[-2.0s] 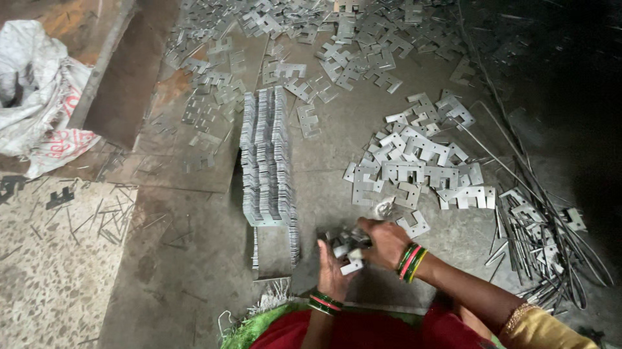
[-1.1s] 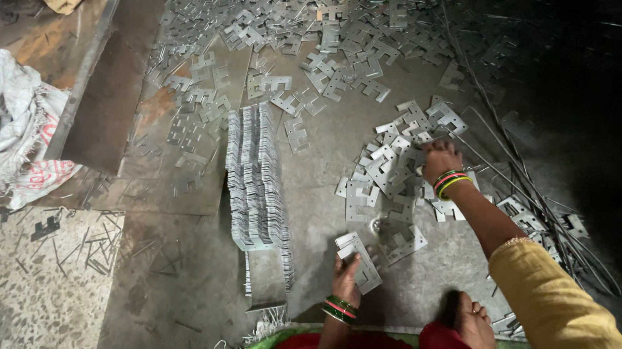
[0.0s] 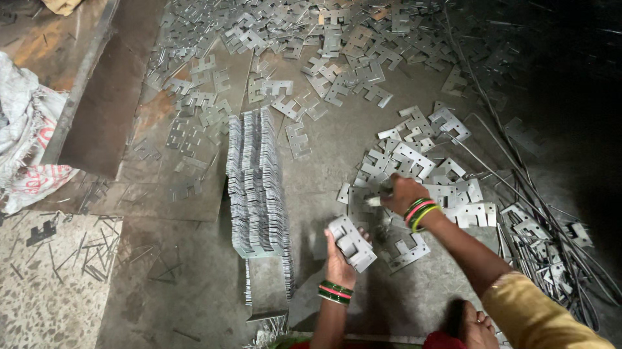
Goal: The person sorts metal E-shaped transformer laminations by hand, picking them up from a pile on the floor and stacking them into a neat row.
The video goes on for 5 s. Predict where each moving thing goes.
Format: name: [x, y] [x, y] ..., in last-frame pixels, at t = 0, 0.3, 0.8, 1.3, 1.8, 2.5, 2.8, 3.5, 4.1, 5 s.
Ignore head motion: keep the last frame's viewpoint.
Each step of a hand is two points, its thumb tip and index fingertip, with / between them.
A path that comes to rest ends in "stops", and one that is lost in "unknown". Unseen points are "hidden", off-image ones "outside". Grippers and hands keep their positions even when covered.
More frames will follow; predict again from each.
bunch of E-shaped metal laminations: [352, 243] [348, 246] [345, 256] [344, 259] [343, 269] [350, 268] [350, 267] [345, 296] [348, 308] [354, 303]
E-shaped metal lamination: [377, 199] [386, 189] hidden hidden hidden hidden hidden hidden hidden hidden
E-shaped metal lamination: hidden hidden hidden [361, 196] [355, 202] [423, 123] [453, 87] stops
left hand: [324, 234]/[351, 226] [320, 238]/[344, 226] [314, 239]/[349, 234] [309, 243]/[344, 236] [315, 250]/[344, 245] [322, 246]/[352, 245] [322, 244]/[353, 243] [304, 279]/[341, 267] [311, 291]/[350, 284] [316, 278]/[355, 279]
right hand: [384, 201]/[395, 187] [397, 196]/[400, 189] [360, 210]/[349, 207] [377, 226]/[359, 208] [369, 216]/[372, 207] [409, 198]/[395, 186] [394, 205]/[382, 190] [398, 244]/[374, 218] [393, 243]/[402, 221] [393, 267]/[373, 261]

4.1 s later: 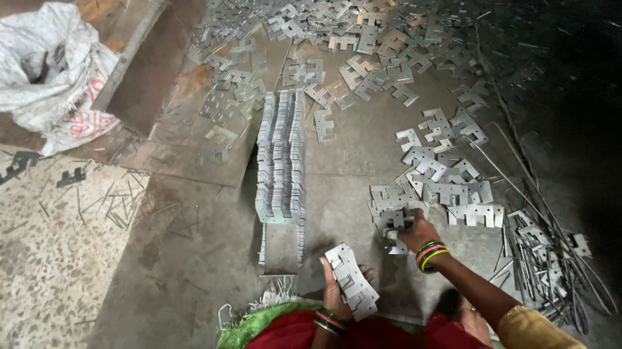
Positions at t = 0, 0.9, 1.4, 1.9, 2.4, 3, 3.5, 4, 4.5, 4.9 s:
bunch of E-shaped metal laminations: [352, 281] [358, 279] [355, 280] [356, 278] [371, 278] [372, 279] [375, 272] [366, 266] [370, 271] [369, 273]
E-shaped metal lamination: [397, 243] [397, 243] [397, 243] [397, 243] [409, 260] hidden hidden hidden hidden hidden
left hand: [320, 261]/[356, 261] [324, 252]/[360, 258] [330, 260]/[360, 262] [335, 258]/[358, 259] [351, 255]/[377, 259] [347, 251]/[375, 255] [363, 257]/[376, 253] [349, 252]/[370, 253] stops
right hand: [398, 231]/[409, 211] [398, 249]/[381, 241] [395, 216]/[382, 202] [394, 230]/[400, 209] [418, 244]/[398, 234] [412, 250]/[391, 245] [456, 205]/[450, 199] [430, 183]/[438, 160] [403, 235]/[402, 211] [407, 248]/[398, 239]

